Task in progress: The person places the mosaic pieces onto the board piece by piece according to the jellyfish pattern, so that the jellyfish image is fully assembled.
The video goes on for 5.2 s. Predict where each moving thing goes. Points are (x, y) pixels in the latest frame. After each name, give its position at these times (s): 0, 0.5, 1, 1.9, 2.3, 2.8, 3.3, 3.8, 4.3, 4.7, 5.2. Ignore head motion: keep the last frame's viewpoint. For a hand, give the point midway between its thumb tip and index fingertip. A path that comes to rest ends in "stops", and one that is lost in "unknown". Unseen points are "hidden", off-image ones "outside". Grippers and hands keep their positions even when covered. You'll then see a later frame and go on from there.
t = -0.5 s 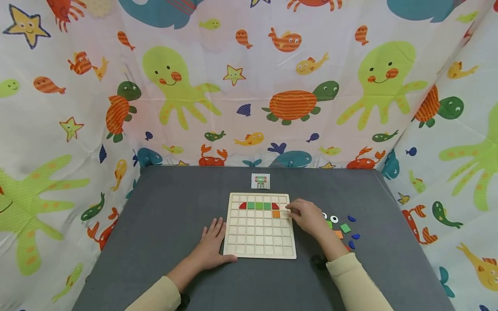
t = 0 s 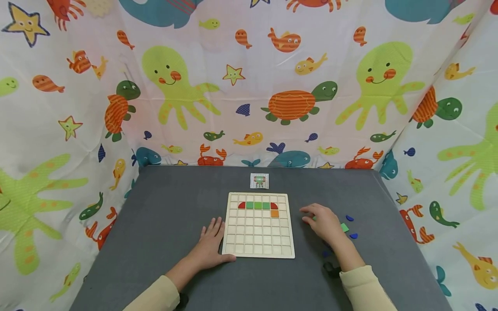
red quarter-circle tile: hidden (307, 221) (308, 219) (306, 217) (305, 216) (286, 214) (276, 219) stops
right hand: (303, 214) (312, 217) (306, 219) (304, 219) (302, 218) (285, 216) (274, 221) (273, 221) (274, 221) (277, 220) (299, 218)

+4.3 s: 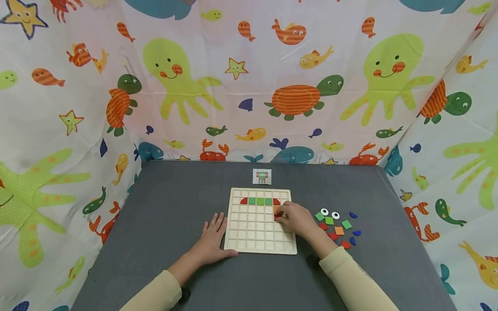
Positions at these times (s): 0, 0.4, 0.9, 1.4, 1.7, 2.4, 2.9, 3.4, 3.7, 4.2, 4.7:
green square tile: (346, 224) (346, 224) (346, 224) (346, 224) (346, 224) (346, 224) (344, 222) (336, 215) (326, 211) (305, 207) (292, 208)
right hand: (276, 217) (279, 216) (302, 215) (328, 219) (339, 223) (346, 226) (345, 224) (336, 216) (326, 212) (307, 208) (292, 208)

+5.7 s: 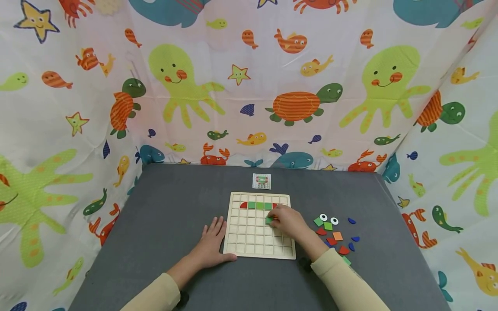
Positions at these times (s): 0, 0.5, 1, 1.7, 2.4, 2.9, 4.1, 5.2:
lime green square tile: hidden hidden hidden hidden (328, 226) (327, 221) (281, 214) (260, 222)
right hand: (271, 220) (269, 221) (285, 217) (321, 220) (328, 227) (327, 222) (282, 214) (260, 222)

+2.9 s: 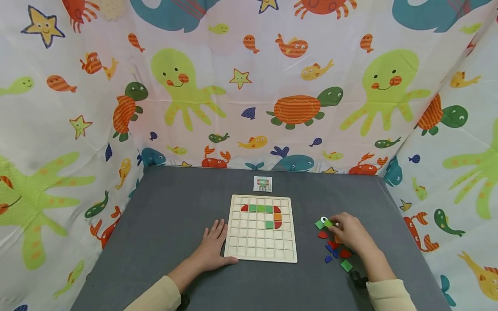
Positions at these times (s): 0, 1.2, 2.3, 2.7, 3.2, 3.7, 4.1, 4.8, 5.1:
lime green square tile: (328, 224) (282, 216) (261, 224) stops
right hand: (328, 224) (283, 217) (261, 224) (263, 223) (278, 219) (290, 218) (301, 219) (319, 222) (319, 225)

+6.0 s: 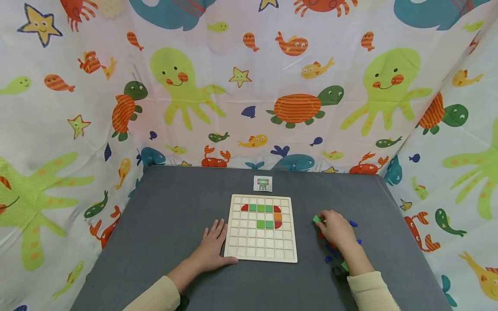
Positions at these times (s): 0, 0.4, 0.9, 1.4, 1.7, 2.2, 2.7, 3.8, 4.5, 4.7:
green square tile: (317, 219) (306, 213) (291, 212) (276, 215) (268, 216) (256, 222) (253, 222) stops
right hand: (317, 221) (308, 214) (292, 212) (277, 217) (268, 218) (258, 222) (254, 223) (282, 224) (317, 228) (318, 230)

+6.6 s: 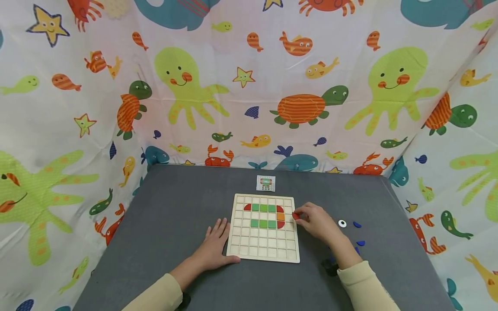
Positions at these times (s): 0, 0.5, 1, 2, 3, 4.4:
red quarter-circle tile: (296, 216) (281, 214) (266, 215) (247, 222) stops
right hand: (296, 217) (280, 216) (266, 217) (248, 223) (249, 220) (315, 224)

